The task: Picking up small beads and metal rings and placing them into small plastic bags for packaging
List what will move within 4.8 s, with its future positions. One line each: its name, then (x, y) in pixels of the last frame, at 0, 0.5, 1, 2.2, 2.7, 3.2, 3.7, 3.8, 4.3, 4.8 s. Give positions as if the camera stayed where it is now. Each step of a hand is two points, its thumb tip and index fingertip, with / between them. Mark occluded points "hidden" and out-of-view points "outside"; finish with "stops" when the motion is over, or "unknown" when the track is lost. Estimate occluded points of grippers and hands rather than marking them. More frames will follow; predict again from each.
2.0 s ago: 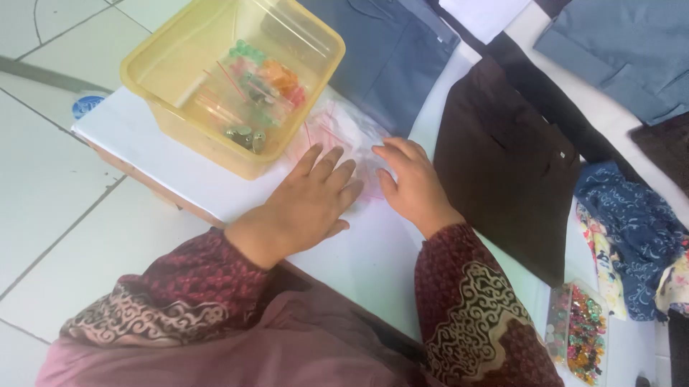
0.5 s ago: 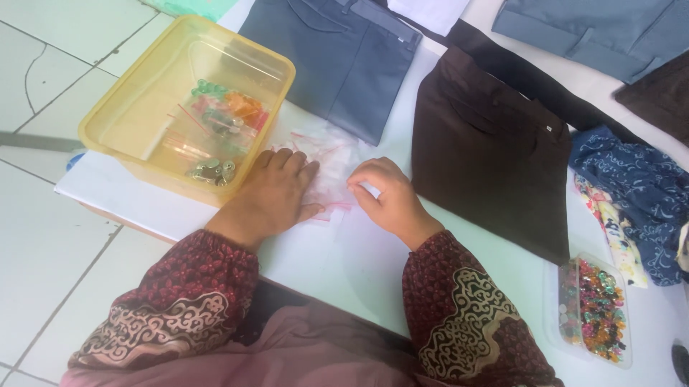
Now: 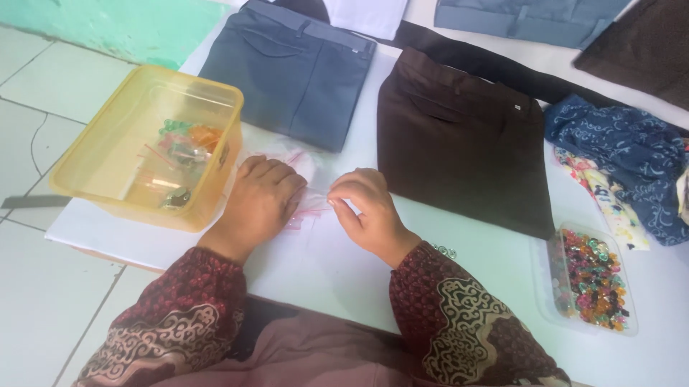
small clear zip bag: (319, 202) (453, 174) (448, 189) (457, 189) (458, 188) (454, 185) (468, 178) (468, 179) (453, 174) (443, 181)
left hand: (301, 193)/(301, 185) (440, 165)/(439, 167) (442, 183)/(440, 186) (449, 202)/(456, 190) (447, 193)/(447, 195) (458, 201)/(455, 198) (445, 198)/(450, 199) (446, 199)/(451, 199) (447, 194)/(451, 196) (451, 201)/(453, 196)
right hand: (335, 197)/(330, 200) (479, 186)/(478, 184) (447, 196)/(454, 178) (464, 198)/(467, 200) (461, 198)/(460, 199) (458, 200)/(458, 201) (451, 201)/(453, 200) (449, 204)/(452, 202) (457, 201)/(455, 193) (457, 203)/(453, 199)

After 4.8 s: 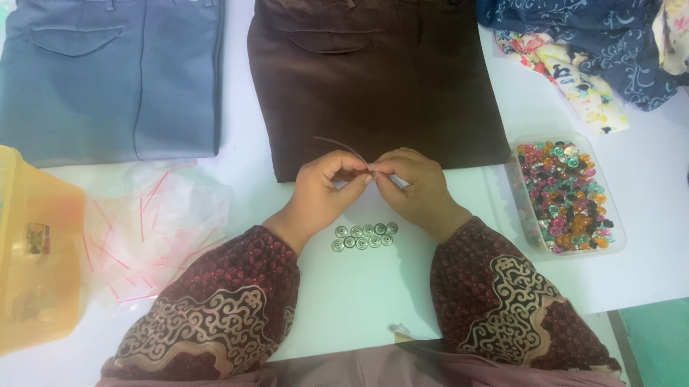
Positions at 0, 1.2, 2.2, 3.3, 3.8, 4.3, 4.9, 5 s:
small clear zip bag: (350, 154) (371, 153) (370, 155) (378, 185) (364, 193) (325, 202) (342, 221) (344, 224)
silver metal button: (392, 228) (392, 228) (392, 228) (392, 228) (392, 228) (389, 227) (362, 214) hidden
left hand: (368, 175)/(367, 169) (361, 185)/(375, 164) (348, 154)/(349, 146) (380, 194)/(387, 161) (371, 197)/(372, 166) (334, 212)/(330, 178) (351, 236)/(354, 195) (354, 240)/(359, 199)
right hand: (377, 174)/(369, 173) (382, 168)/(385, 174) (393, 166)/(392, 164) (380, 178)/(381, 182) (377, 183)/(373, 175) (392, 233)/(388, 225) (363, 219)/(361, 218) (357, 221)/(355, 210)

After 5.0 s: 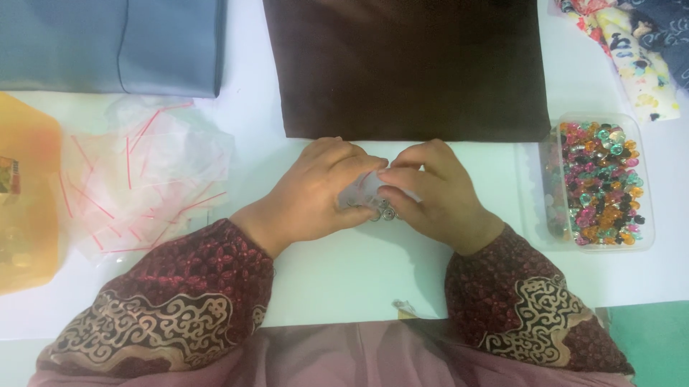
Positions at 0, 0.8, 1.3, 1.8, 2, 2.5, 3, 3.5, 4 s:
small clear zip bag: (363, 190) (359, 178) (339, 159) (354, 178) (354, 177) (363, 186) (333, 151) (352, 170) (347, 170)
left hand: (371, 209)/(384, 164) (367, 202)/(373, 149) (362, 183)/(352, 125) (367, 199)/(372, 148) (365, 199)/(370, 147) (368, 209)/(381, 160) (356, 175)/(343, 115) (362, 192)/(365, 140) (370, 196)/(367, 137)
right hand: (378, 188)/(379, 177) (404, 187)/(401, 181) (404, 207)/(399, 197) (407, 211)/(406, 209) (407, 214)/(408, 213) (410, 194)/(404, 203) (399, 211)/(402, 210) (397, 215)/(402, 212) (397, 192)/(395, 184)

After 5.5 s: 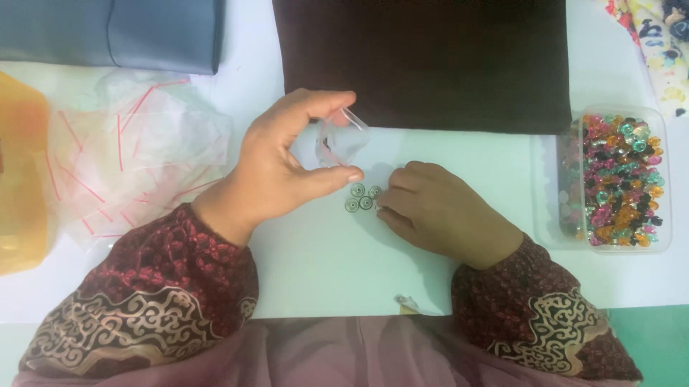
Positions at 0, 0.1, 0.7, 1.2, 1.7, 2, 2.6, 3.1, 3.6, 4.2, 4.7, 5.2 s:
small clear zip bag: (340, 140) (342, 146) (365, 180) (345, 154) (366, 184) (328, 136) (368, 174) (331, 148) (345, 155) (306, 109) (333, 143) (368, 182)
silver metal button: (365, 202) (365, 202) (365, 202) (365, 202) (363, 204) (361, 205) (396, 195) hidden hidden hidden hidden hidden
silver metal button: (357, 190) (357, 190) (357, 190) (357, 190) (357, 190) (357, 190) (356, 193) (355, 195) (376, 181) hidden hidden hidden
left hand: (361, 171)/(347, 99) (365, 177)/(357, 109) (379, 205)/(385, 155) (361, 178)/(360, 122) (383, 201)/(388, 161) (356, 163)/(342, 98) (383, 198)/(385, 146) (360, 179)/(342, 107) (363, 178)/(360, 123) (330, 132)/(304, 68) (356, 168)/(349, 110) (386, 209)/(387, 155)
right hand: (379, 210)/(390, 212) (382, 215)/(401, 218) (401, 185)/(399, 178) (377, 193)/(380, 199) (398, 177)/(394, 172) (370, 208)/(377, 205) (403, 194)/(405, 194) (367, 194)/(354, 188) (380, 182)/(378, 180) (370, 196)/(363, 195) (365, 203)/(367, 204) (405, 185)/(411, 171)

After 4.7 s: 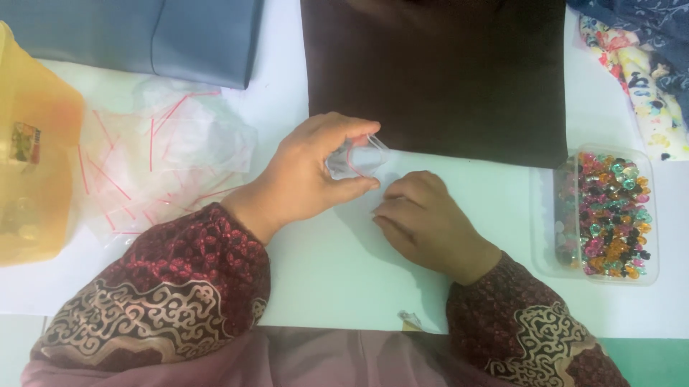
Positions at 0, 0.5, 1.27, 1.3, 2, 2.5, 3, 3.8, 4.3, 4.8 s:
small clear zip bag: (355, 157) (384, 196) (350, 143) (354, 147) (376, 128) (383, 123) (384, 133) (389, 141) (380, 156) (386, 146)
left hand: (374, 182)/(374, 129) (399, 222)/(405, 172) (380, 164)/(346, 119) (380, 168)/(345, 115) (375, 154)/(369, 132) (375, 164)/(373, 140) (371, 160)/(378, 144) (374, 161)/(379, 153) (370, 165)/(376, 162) (364, 157)/(376, 151)
right hand: (378, 216)/(380, 217) (419, 201)/(426, 189) (360, 171)/(368, 163) (365, 171)/(371, 164) (377, 171)/(390, 143) (382, 160)/(394, 136) (395, 150)/(398, 131) (403, 146)/(400, 134) (377, 164)/(375, 160) (391, 160)/(389, 157)

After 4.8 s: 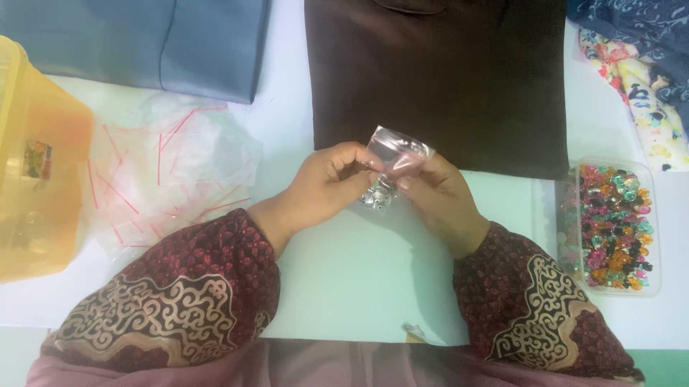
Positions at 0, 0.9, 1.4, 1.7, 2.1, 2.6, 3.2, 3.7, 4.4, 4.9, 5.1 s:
small clear zip bag: (392, 166) (397, 176) (390, 151) (388, 153) (379, 145) (384, 146) (388, 164) (387, 168) (389, 180) stops
left hand: (371, 176)/(382, 171) (381, 188)/(383, 173) (377, 182)/(379, 155) (373, 179)/(377, 167) (384, 179)/(384, 157) (388, 185)/(388, 158) (386, 180)/(388, 172) (377, 170)/(382, 166) (374, 177)/(380, 168) stops
right hand: (397, 180)/(395, 177) (385, 185)/(387, 171) (383, 185)/(387, 157) (392, 178)/(396, 162) (382, 189)/(389, 157) (393, 178)/(394, 154) (389, 182)/(391, 166) (392, 181)/(395, 174) (387, 191)/(392, 178) (386, 188)/(390, 178) (391, 185)/(392, 173)

